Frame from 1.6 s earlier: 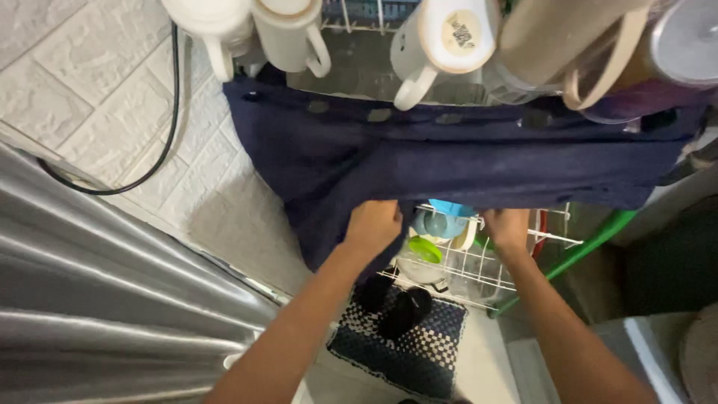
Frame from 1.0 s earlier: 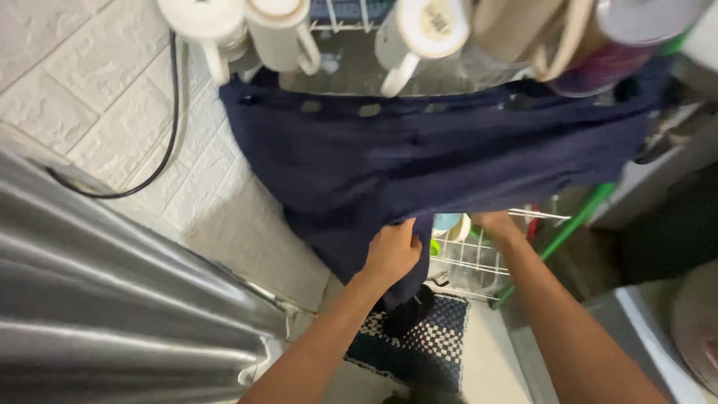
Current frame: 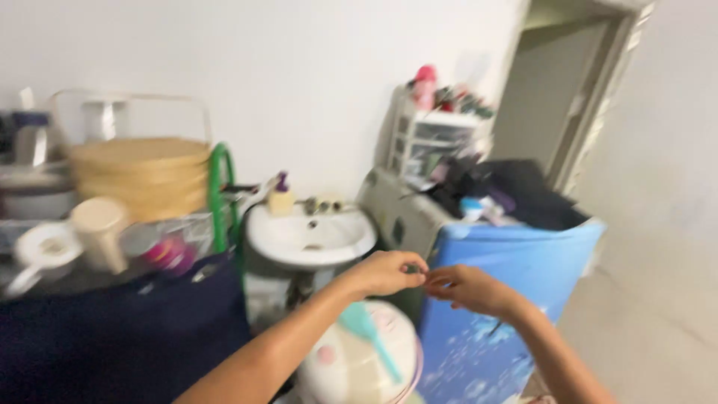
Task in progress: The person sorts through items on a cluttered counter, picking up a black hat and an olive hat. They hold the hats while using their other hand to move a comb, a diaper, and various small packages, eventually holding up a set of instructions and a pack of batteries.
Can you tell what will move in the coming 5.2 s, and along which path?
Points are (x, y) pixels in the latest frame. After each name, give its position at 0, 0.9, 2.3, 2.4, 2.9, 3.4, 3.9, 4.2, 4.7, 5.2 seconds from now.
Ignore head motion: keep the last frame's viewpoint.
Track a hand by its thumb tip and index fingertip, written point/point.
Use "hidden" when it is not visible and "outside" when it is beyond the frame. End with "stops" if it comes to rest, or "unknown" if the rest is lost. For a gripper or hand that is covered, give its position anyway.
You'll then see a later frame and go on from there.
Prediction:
black baseball cap: (510, 182) (510, 182) outside outside outside outside outside outside outside outside
olive and black bucket hat: (544, 210) (544, 210) outside outside outside outside outside outside outside outside
left hand: (422, 281)/(423, 272) (605, 215)/(610, 183) outside outside outside outside outside outside outside outside
right hand: (432, 291)/(425, 286) (658, 240)/(630, 193) outside outside outside outside outside outside outside outside

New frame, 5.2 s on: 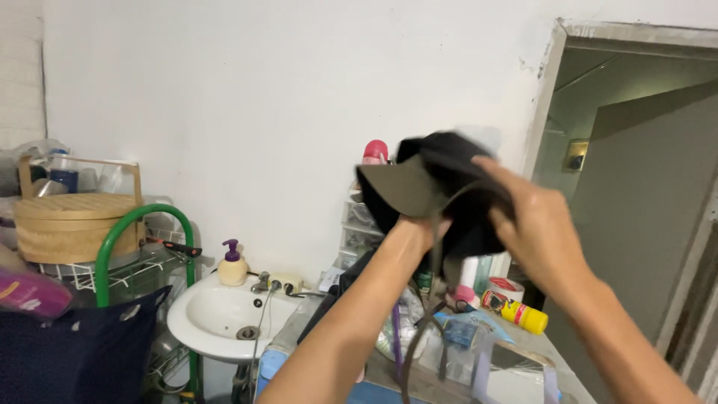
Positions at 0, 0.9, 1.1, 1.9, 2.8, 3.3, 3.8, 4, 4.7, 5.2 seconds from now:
black baseball cap: (454, 180) (322, 135) (278, 150) (287, 201) (274, 184) (282, 155) (320, 150) (326, 148) (330, 157) (328, 160)
olive and black bucket hat: (404, 196) (304, 197) (228, 183) (241, 220) (226, 201) (235, 170) (278, 162) (285, 160) (290, 165) (286, 168)
black leather pouch: (353, 275) (353, 275) (364, 282) (428, 302) (392, 277) stops
long black hair tool: (317, 316) (317, 316) (317, 316) (317, 316) (321, 312) (405, 175) (400, 149) (405, 150) (395, 167) (389, 165)
left hand: (434, 171)/(446, 167) (305, 137)/(313, 135) (266, 156)/(275, 151) (279, 205)/(286, 202) (266, 188)/(274, 186) (277, 157)/(284, 155) (319, 150)/(315, 140) (326, 151)/(321, 143) (329, 159)/(325, 153) (324, 161)/(322, 154)
right hand: (495, 209)/(482, 155) (401, 166)/(395, 140) (400, 259)/(357, 235) (440, 293)/(437, 277) (325, 309)/(346, 281) (414, 174)/(439, 150) (399, 153)/(416, 122) (402, 153)/(421, 124) (392, 183)/(390, 155) (380, 180)/(376, 173)

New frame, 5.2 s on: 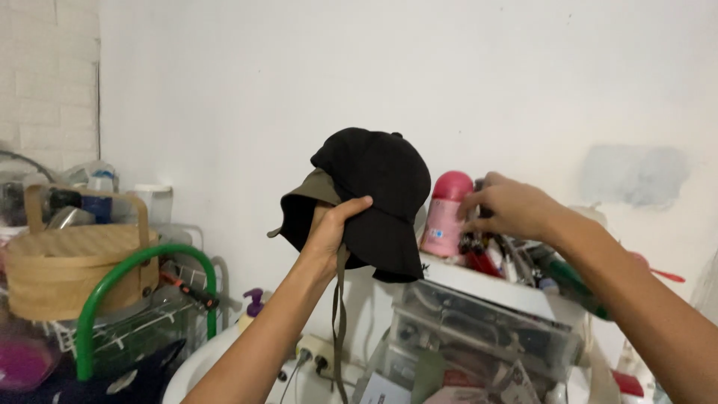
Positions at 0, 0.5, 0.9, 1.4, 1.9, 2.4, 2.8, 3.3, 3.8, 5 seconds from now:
black baseball cap: (376, 196) (340, 230) (325, 254) (332, 271) (350, 281) (340, 278) (339, 287) (335, 277) (324, 299) (439, 291)
olive and black bucket hat: (309, 210) (264, 245) (244, 267) (255, 282) (269, 285) (258, 283) (258, 288) (248, 282) (248, 317) (337, 292)
left hand: (368, 200)/(368, 185) (326, 238)/(329, 218) (308, 265)/(317, 242) (316, 282)/(328, 262) (333, 293)/(344, 272) (322, 289)/(335, 269) (319, 298)/(328, 267) (312, 291)/(329, 273) (304, 308)/(318, 299) (413, 325)/(413, 281)
right hand: (464, 230)/(458, 217) (401, 388)/(379, 360) outside/(364, 387) (506, 391)/(502, 369) outside/(517, 395) (496, 376)/(476, 367) outside (497, 353)/(473, 355) (408, 373)/(400, 355) outside/(658, 395)

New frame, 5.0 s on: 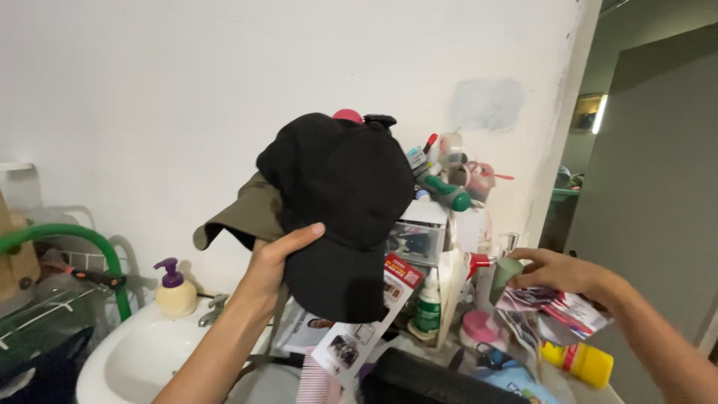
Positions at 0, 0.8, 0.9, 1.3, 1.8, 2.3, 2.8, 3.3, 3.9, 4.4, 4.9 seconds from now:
black baseball cap: (339, 202) (340, 202) (342, 199) (344, 197) (342, 207) (340, 210) (337, 213) (334, 216) (338, 214) (340, 215) (343, 204)
bunch of pink paper and plastic packets: (555, 311) (533, 323) (517, 330) (499, 327) (548, 314) (549, 320) (575, 291) (595, 302) (581, 297) (536, 318) (605, 374)
small green bottle: (505, 281) (498, 292) hidden hidden hidden hidden hidden hidden (546, 271) (488, 286) (488, 287)
yellow spray can: (577, 361) (577, 361) (577, 361) (577, 361) (577, 361) (577, 361) (577, 361) (577, 361) (577, 361) (577, 361) (548, 335)
left hand: (318, 229)/(318, 200) (317, 232)/(319, 214) (318, 230)/(322, 217) (321, 231)/(328, 221) (322, 234)/(326, 215) (318, 239)/(323, 226) (311, 242)/(317, 230) (308, 244)/(315, 236) (312, 244)/(315, 227) (316, 245)/(318, 226) (320, 238)/(327, 227)
right hand: (511, 284)/(507, 264) (501, 285)/(503, 318) (488, 294)/(488, 322) (475, 297)/(484, 324) (516, 277)/(517, 297) (520, 281)/(522, 306) (575, 249)/(568, 272) (574, 270)/(558, 283) (569, 261)/(561, 263) (491, 286)/(496, 270) (572, 344)/(586, 341)

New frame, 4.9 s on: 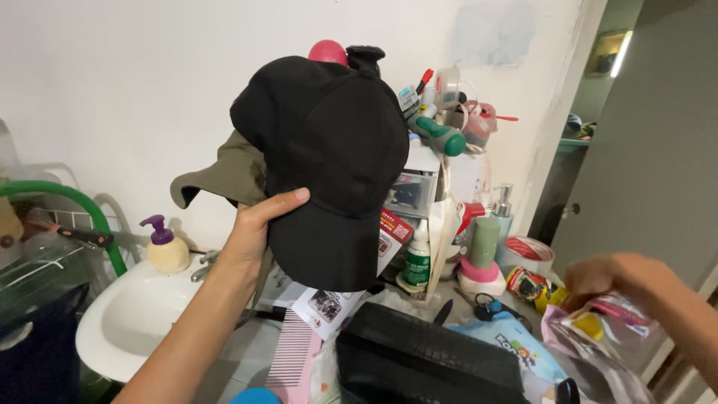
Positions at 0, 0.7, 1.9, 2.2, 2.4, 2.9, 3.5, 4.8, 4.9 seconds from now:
black baseball cap: (325, 159) (327, 175) (325, 176) (326, 173) (328, 171) (314, 167) (244, 154) (288, 185) (273, 186)
olive and black bucket hat: (224, 174) (231, 187) (228, 190) (229, 186) (232, 187) (211, 178) (111, 174) (159, 196) (138, 197)
bunch of pink paper and plastic packets: (600, 331) (576, 262) (589, 251) (588, 294) (567, 301) (571, 320) (472, 403) stops
yellow spray can: (544, 294) (536, 219) (549, 256) (544, 240) stops
red and white instruction card: (350, 281) (350, 281) (350, 281) (350, 281) (350, 281) (350, 281) (331, 297) (251, 347) (251, 347)
left hand: (300, 195)/(311, 185) (305, 206)/(305, 184) (304, 210)/(306, 186) (305, 207)/(311, 188) (309, 209)/(313, 186) (284, 192)/(295, 191) (194, 181)/(215, 184) (247, 210)/(262, 218) (231, 211)/(250, 220)
right hand: (568, 302)/(583, 299) (541, 229)/(526, 203) (548, 222)/(548, 217) (563, 270)/(572, 250) (537, 275)/(541, 268) (521, 277)/(526, 280) (400, 253)/(375, 235) (644, 338)/(639, 343) (615, 315)/(616, 315)

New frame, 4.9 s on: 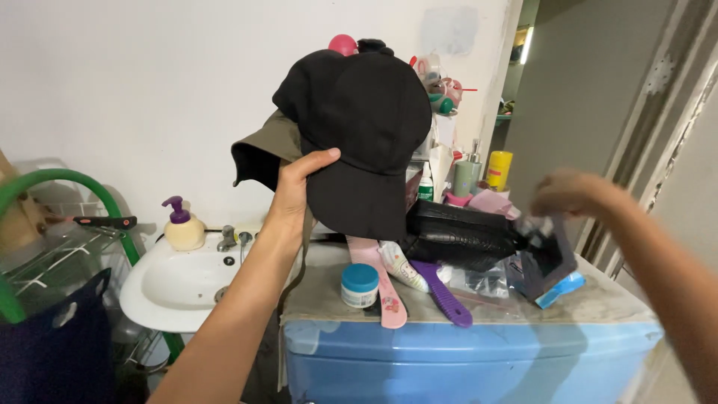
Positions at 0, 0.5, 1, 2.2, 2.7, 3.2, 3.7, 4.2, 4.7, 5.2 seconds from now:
black baseball cap: (357, 135) (322, 139) (277, 108) (277, 141) (261, 138) (241, 146) (281, 147) (275, 147) (267, 150) (279, 155)
olive and black bucket hat: (269, 149) (235, 156) (184, 134) (179, 163) (158, 161) (130, 167) (185, 167) (177, 167) (164, 173) (179, 180)
black leather pouch: (460, 236) (460, 236) (460, 236) (460, 236) (431, 178) (369, 207) stops
lavender framed mirror: (547, 256) (521, 248) (508, 174) (359, 166) stops
pink comb: (378, 281) (378, 281) (378, 281) (378, 281) (378, 281) (378, 281) (378, 281) (373, 284) (389, 268) (453, 273)
left hand: (332, 153)/(340, 159) (300, 153)/(307, 159) (252, 127)/(263, 132) (244, 162)/(260, 164) (228, 160)/(243, 166) (205, 166)/(222, 169) (249, 164)/(261, 169) (243, 165)/(254, 169) (234, 167)/(241, 173) (247, 172)/(258, 177)
right hand: (538, 209)/(539, 211) (499, 220)/(520, 221) (528, 157)/(527, 159) (446, 250)/(417, 206) (410, 170)/(399, 145) (353, 204)/(335, 184) (418, 258)/(408, 247) (362, 245)/(368, 243) (360, 240)/(358, 235) (410, 252)/(427, 232)

